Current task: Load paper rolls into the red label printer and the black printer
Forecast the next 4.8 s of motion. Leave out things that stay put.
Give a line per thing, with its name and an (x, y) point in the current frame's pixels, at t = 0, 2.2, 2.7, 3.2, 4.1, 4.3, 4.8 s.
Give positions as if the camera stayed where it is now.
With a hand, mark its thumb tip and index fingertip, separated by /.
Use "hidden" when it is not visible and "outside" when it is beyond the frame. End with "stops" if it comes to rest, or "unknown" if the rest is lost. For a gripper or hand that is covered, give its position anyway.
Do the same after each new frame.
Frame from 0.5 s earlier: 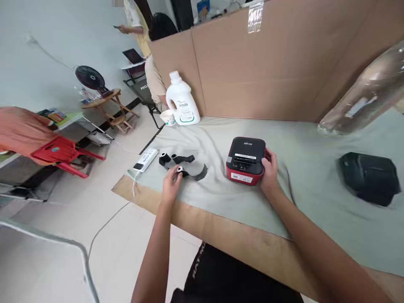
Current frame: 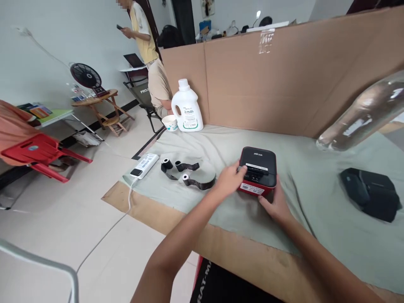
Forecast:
red and black label printer: (258, 172) hidden (188, 139) stops
small black printer: (370, 194) (370, 194) (370, 194) (316, 186) (248, 175) (249, 180) (248, 180)

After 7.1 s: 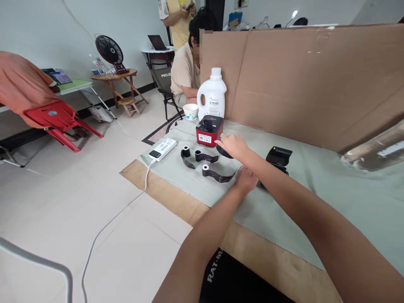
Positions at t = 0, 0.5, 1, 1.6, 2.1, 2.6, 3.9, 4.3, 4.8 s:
small black printer: hidden (276, 171) (277, 174) (279, 179) (278, 178) (275, 182) (274, 179) stops
black paper roll with white core: (206, 170) (206, 170) (287, 147) (278, 168) (277, 171) hidden hidden hidden hidden
black paper roll with white core: (222, 149) (224, 151) (226, 154) (226, 154) (226, 154) (226, 154) (228, 157) (232, 170) (229, 163)
right hand: (217, 140)/(223, 139) (206, 159)/(208, 157) (287, 148)/(283, 152) (279, 167)/(280, 165) (288, 158)/(288, 150) (282, 172)/(280, 170) (261, 177)/(272, 165) stops

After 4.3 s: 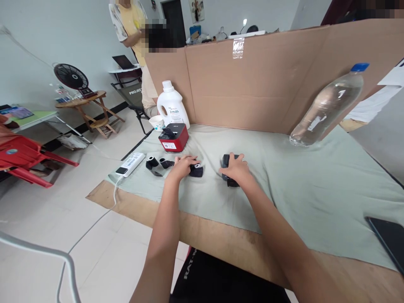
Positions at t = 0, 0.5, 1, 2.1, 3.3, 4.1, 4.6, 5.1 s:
red and black label printer: (174, 137) (174, 137) (174, 137) (174, 137) (174, 137) (234, 161) stops
small black printer: (231, 169) (230, 170) (231, 170) (258, 165) (312, 171) stops
black paper roll with white core: (196, 169) (191, 164) (175, 179) (162, 177) stops
left hand: (186, 168)/(200, 162) (188, 168)/(193, 162) (179, 178)/(177, 170) (169, 179)/(164, 168) (163, 136)/(164, 139) (223, 166)/(222, 160) (219, 169)/(218, 162) (214, 167)/(220, 167)
right hand: (221, 170)/(231, 158) (220, 170)/(231, 157) (221, 170)/(231, 158) (249, 166)/(262, 148) (173, 148)/(183, 133) (237, 176)/(250, 160) (234, 179)/(249, 162) (241, 175)/(246, 157)

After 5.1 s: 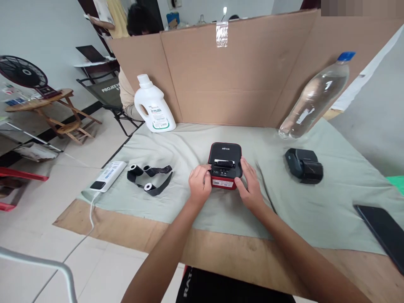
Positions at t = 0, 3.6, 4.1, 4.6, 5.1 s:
black paper roll with white core: (150, 189) (200, 169) (230, 158) (227, 160) (225, 166)
left hand: (206, 172)/(212, 171) (201, 165)/(206, 167) (216, 182)/(220, 171) (217, 180)/(225, 173) (215, 181)/(226, 177)
right hand: (236, 178)/(240, 158) (207, 168)/(200, 163) (230, 156)/(226, 151) (223, 161)/(222, 159) (240, 139)/(239, 136)

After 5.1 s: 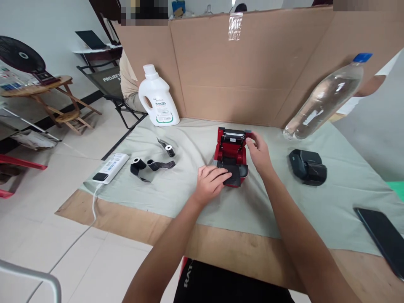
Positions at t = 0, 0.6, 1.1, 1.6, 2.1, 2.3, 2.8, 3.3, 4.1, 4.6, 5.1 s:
red and black label printer: (231, 160) (231, 161) (230, 162) (231, 161) (230, 162) (229, 162) (228, 162) (228, 162) (180, 131) (164, 133) (163, 134)
black paper roll with white core: (170, 151) (170, 151) (170, 151) (170, 151) (168, 149) (170, 150) (153, 172) (154, 176) stops
left hand: (221, 178)/(232, 175) (227, 181)/(227, 167) (224, 170)/(221, 157) (222, 169)/(220, 159) (166, 149)/(170, 141) (165, 152)/(173, 148) (154, 175)/(152, 170) (161, 172)/(156, 164) (164, 132)/(167, 136) (149, 133)/(151, 136) (171, 162)/(175, 150)
right hand: (248, 137)/(247, 134) (243, 164)/(242, 147) (242, 163)/(240, 144) (242, 163)/(238, 144) (246, 152)/(241, 145) (247, 151)/(243, 145) (247, 151)/(243, 146) (248, 151)/(243, 147) (180, 146)/(186, 127) (163, 146)/(172, 129) (297, 166)/(322, 145)

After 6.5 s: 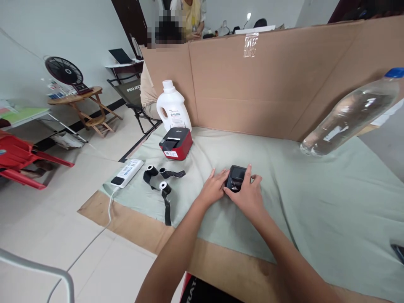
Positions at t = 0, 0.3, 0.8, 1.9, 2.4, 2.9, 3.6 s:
small black printer: (236, 180) (238, 182) (240, 181) (242, 179) (248, 180) (253, 175) (254, 176)
black paper roll with white core: hidden hidden hidden (239, 175) (242, 167) (184, 173) hidden
left hand: (223, 184)/(232, 171) (222, 186)/(230, 172) (220, 185)/(229, 174) (230, 179)/(232, 168) stops
right hand: (227, 185)/(251, 164) (248, 171)/(252, 162) (253, 171)/(250, 164) (251, 171)/(248, 164) (246, 167)/(247, 163) (183, 173)/(185, 170) (160, 189)/(162, 188)

